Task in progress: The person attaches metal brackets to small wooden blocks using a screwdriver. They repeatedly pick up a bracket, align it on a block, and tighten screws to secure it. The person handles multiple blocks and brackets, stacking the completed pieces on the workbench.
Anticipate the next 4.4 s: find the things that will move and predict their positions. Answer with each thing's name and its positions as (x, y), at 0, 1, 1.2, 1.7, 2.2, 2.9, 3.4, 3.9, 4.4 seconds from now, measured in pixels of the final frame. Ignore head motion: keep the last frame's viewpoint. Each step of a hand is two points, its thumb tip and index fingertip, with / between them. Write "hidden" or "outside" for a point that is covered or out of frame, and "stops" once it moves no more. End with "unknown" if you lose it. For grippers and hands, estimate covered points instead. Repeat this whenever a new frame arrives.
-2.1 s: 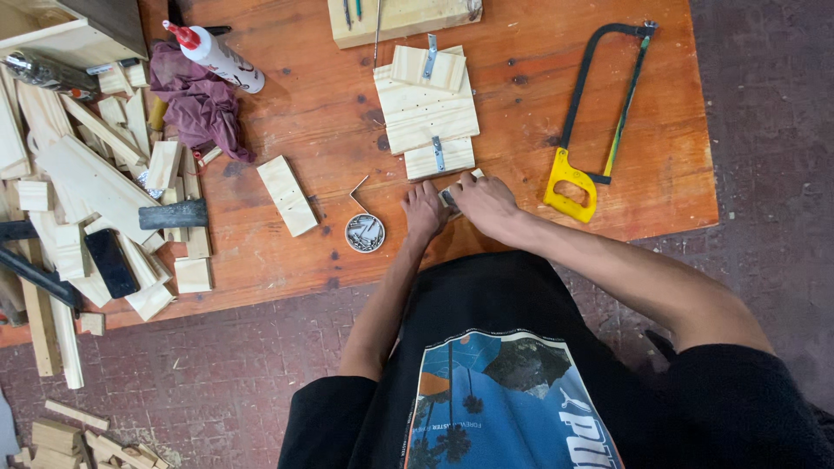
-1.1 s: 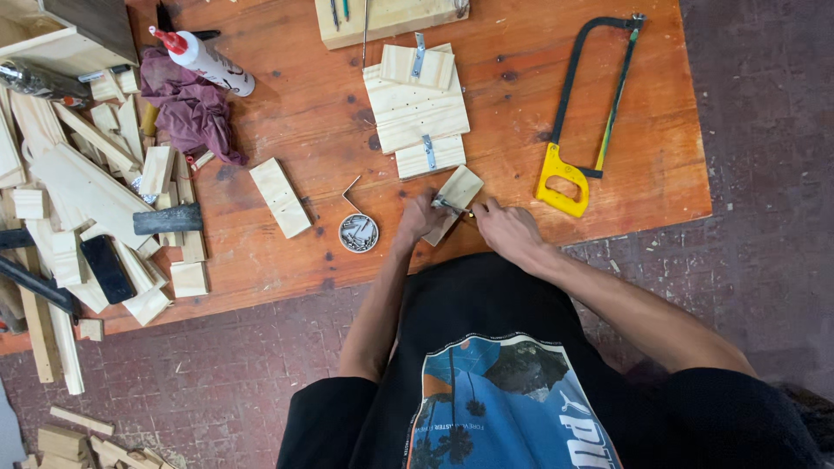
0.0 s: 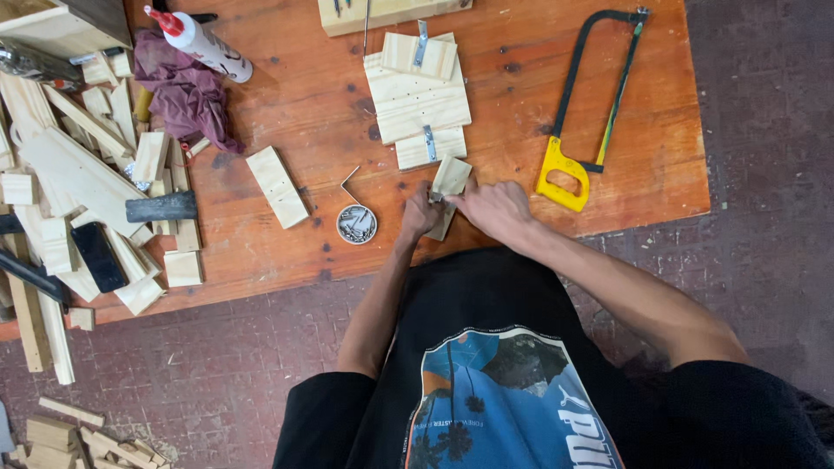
wooden block with metal bracket: (446, 198) (445, 198) (444, 197) (445, 199) (447, 197) (444, 190) (445, 187) (440, 190) (432, 184)
black and yellow screwdriver: (459, 198) (474, 191) (467, 195) (462, 204) (463, 202) (471, 203) (484, 218) (483, 191) (476, 179)
left hand: (444, 206)/(436, 192) (447, 202)/(437, 190) (447, 203)/(436, 190) (443, 203)/(434, 192) (448, 203)/(434, 193) (445, 202)/(435, 184) (442, 199)/(434, 187) (447, 197)/(435, 175) (414, 174)/(437, 177)
right hand: (452, 201)/(474, 183) (485, 197)/(488, 187) (474, 200)/(477, 193) (475, 212)/(470, 196) (472, 215)/(476, 194) (488, 213)/(483, 207) (471, 211)/(476, 223) (486, 200)/(493, 188) (481, 186)/(487, 180)

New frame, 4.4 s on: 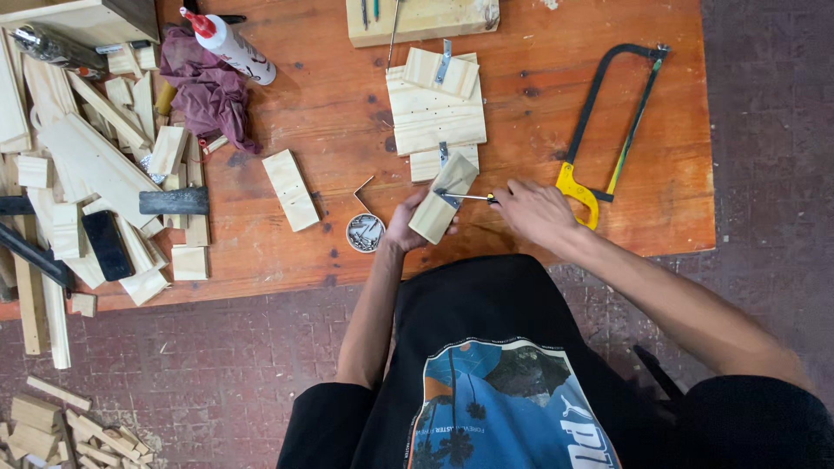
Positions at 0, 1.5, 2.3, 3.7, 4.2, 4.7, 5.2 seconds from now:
wooden block with metal bracket: (444, 198) (451, 212) (451, 213) (452, 213) stops
black and yellow screwdriver: (490, 198) (497, 196) (498, 207) (536, 201) (520, 196) stops
left hand: (428, 188)/(451, 192) (450, 200)/(460, 214) (457, 198)/(463, 214) (449, 214)/(450, 202) (446, 214)/(448, 198) (451, 209)/(449, 198) (449, 217)/(442, 194)
right hand: (495, 206)/(501, 200) (497, 202)/(513, 202) (519, 211)/(511, 204) (532, 209)/(534, 215) (519, 206)/(531, 198) stops

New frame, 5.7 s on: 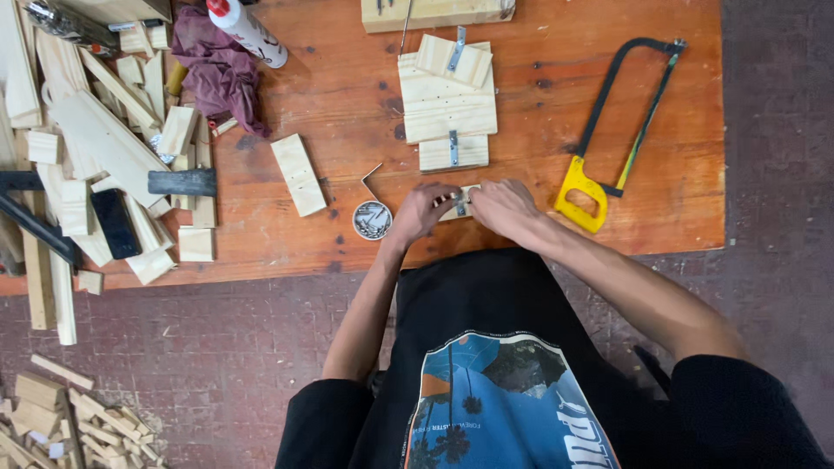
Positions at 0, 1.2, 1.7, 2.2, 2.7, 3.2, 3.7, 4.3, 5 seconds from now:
wooden block with metal bracket: (460, 203) (445, 211) (486, 200) (477, 203) (449, 216) (452, 215) (455, 211) (460, 205) (465, 205)
black and yellow screwdriver: hidden hidden hidden hidden hidden hidden hidden (497, 199) (521, 187)
left hand: (456, 201)/(460, 194) (451, 200)/(454, 193) (451, 213)/(450, 205) (442, 223)/(439, 213) (449, 210)/(447, 206) (438, 210)/(438, 209) (443, 216)/(438, 215) (444, 213)/(433, 194) (434, 229)/(432, 194)
right hand: (472, 201)/(481, 203) (460, 198)/(469, 208) (442, 197)/(446, 203) (438, 207)/(445, 212) (446, 191)/(452, 199) (439, 203)/(448, 204) (436, 196)/(458, 209) (492, 200)/(523, 223) (515, 211)/(533, 210)

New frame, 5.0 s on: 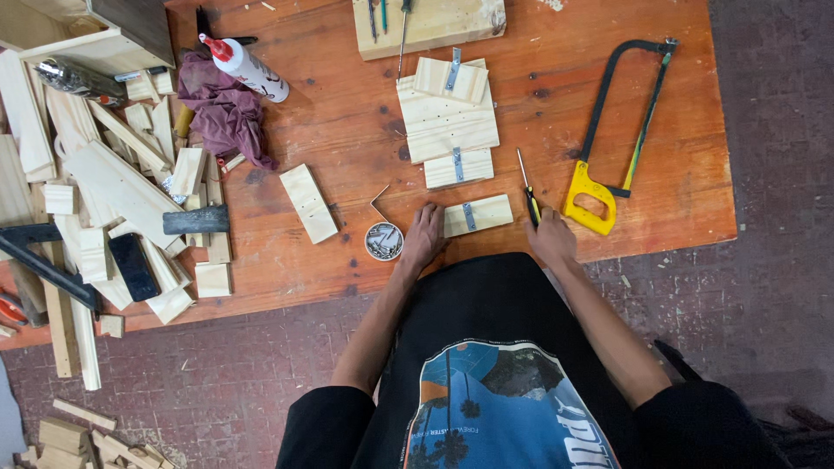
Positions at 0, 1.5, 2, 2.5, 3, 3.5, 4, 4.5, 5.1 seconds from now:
wooden block with metal bracket: (474, 216) (477, 131) (489, 129) stops
wooden block with drilled holes: (309, 203) (309, 203) (309, 203) (300, 199) (416, 210) (467, 220) (465, 222) (457, 223) (466, 220)
metal L-bracket: (374, 202) (374, 202) (374, 202) (374, 202) (374, 202) (374, 202) (377, 199) (426, 221) (466, 219)
left hand: (445, 243)/(440, 208) (434, 197)/(440, 196) (420, 193)/(426, 187) (330, 213)/(292, 201) (407, 238)/(388, 204) (443, 241)/(438, 207) (376, 210)/(363, 207) (426, 206)/(425, 208) (460, 222)/(452, 225)
right hand: (525, 219)/(543, 215) (496, 154)/(501, 115) (462, 177)/(470, 167) (421, 221)/(425, 217) (451, 201)/(448, 203) (492, 217)/(499, 202) (498, 212)/(502, 206) (469, 214)/(466, 199) (463, 208)/(463, 210)

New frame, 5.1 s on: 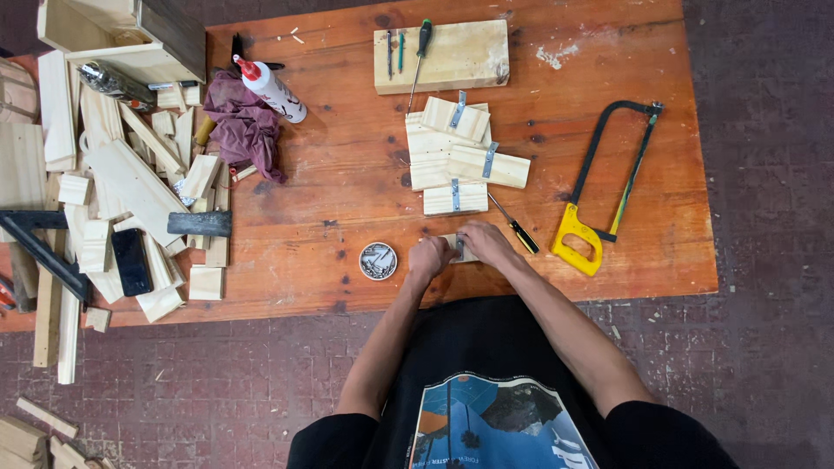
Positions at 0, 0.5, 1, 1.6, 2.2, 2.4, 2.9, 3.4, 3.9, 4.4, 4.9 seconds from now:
left hand: (454, 250)/(446, 252) (456, 254)/(446, 256) (456, 255)/(445, 257) (455, 256)/(444, 258) (375, 254)/(378, 247) (375, 256)/(376, 248) (390, 258)/(392, 253) (396, 254)/(394, 255) (443, 248)/(439, 247) (455, 251)/(453, 245) (461, 254)/(463, 251)
right hand: (458, 236)/(458, 238) (455, 236)/(458, 237) (456, 236)/(456, 235) (460, 240)/(456, 231) (467, 263)/(473, 261) (463, 263)/(469, 262) (465, 261)/(469, 259) (507, 232)/(512, 232) (521, 232)/(530, 228) (516, 239)/(526, 228) (516, 239)/(526, 229)

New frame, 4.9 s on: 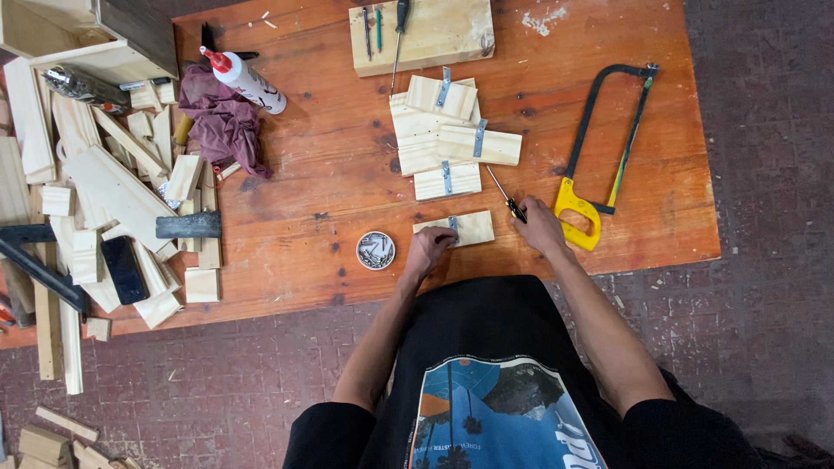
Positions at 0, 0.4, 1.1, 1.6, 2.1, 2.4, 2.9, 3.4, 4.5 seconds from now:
black and yellow screwdriver: (511, 203) (533, 198) (468, 224) (466, 226) (463, 231) hidden hidden hidden hidden
right hand: (511, 219)/(521, 208) (534, 204)/(536, 192) (469, 228)/(464, 217) (467, 229)/(463, 221) (465, 235)/(459, 227) (462, 236)/(458, 226) (463, 234)/(461, 228) (459, 235)/(459, 228) (459, 241)/(466, 228)

